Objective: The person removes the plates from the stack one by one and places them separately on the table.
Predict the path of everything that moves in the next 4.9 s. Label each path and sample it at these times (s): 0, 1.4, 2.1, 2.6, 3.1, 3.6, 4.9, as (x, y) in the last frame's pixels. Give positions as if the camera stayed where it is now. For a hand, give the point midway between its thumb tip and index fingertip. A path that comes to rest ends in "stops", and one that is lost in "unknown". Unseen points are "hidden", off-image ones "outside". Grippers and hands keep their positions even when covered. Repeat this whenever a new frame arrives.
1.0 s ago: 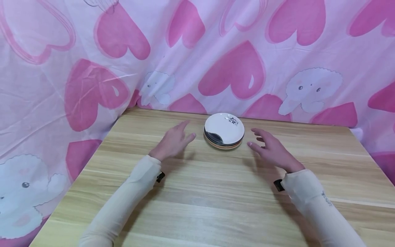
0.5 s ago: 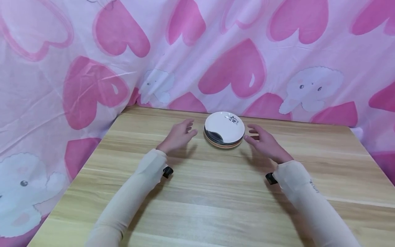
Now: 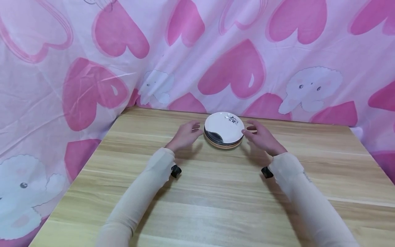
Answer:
white plate with black floral motif: (224, 128) (224, 127) (223, 128) (220, 128) (215, 127) (211, 128) (193, 128)
left hand: (202, 126) (208, 128) (211, 128) (209, 128) (203, 127) (198, 127) (177, 129)

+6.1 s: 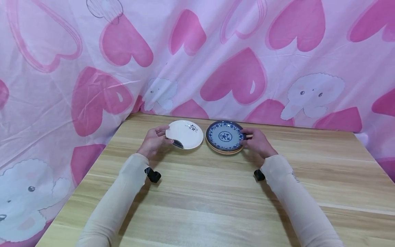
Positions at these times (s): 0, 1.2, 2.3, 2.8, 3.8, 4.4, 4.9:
left hand: (170, 135) (170, 135) (164, 129) (170, 124) (199, 131) (205, 133) (209, 135)

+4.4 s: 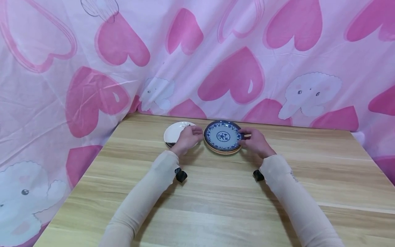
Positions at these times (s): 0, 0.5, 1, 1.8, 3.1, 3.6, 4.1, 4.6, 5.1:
blue patterned plate: (223, 135) (223, 135) (224, 136) (224, 136) (230, 135) (233, 136) (235, 134) (241, 133) (253, 133)
left hand: (203, 133) (207, 135) (208, 136) stops
right hand: (240, 137) (240, 137) (240, 137) (240, 136) (246, 134) (249, 134) (252, 135) (258, 134) (271, 135)

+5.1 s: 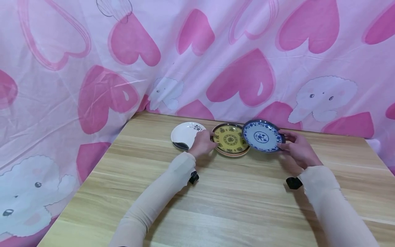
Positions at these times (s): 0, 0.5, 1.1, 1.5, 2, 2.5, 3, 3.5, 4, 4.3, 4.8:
blue patterned plate: (262, 136) (271, 139) (273, 143) (270, 144) (272, 146) stops
right hand: (280, 139) (291, 143) (293, 146) (290, 147) (289, 149) (293, 152) (296, 149) (286, 141) (265, 137) (256, 138) (251, 140)

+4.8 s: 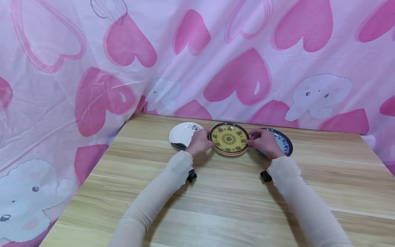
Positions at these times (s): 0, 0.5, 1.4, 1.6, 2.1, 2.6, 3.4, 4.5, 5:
yellow plate with dark rim: (229, 138) (229, 138) (233, 139) (233, 139) (234, 139) (235, 139) (237, 137) (247, 144) (253, 153)
right hand: (249, 139) (248, 139) (249, 138) (249, 138) (249, 139) (250, 140) (254, 137) (264, 145) (270, 153)

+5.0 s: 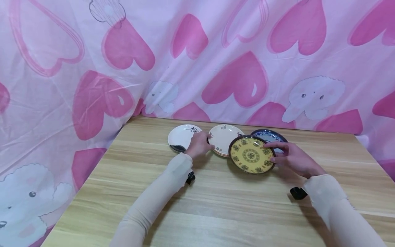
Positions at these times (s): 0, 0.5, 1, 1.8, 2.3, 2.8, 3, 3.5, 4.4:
yellow plate with dark rim: (251, 154) (259, 170) (274, 178) (278, 183) stops
right hand: (268, 154) (275, 165) (292, 174) (295, 179) (294, 178) (297, 173) (298, 166) (284, 153) (253, 132)

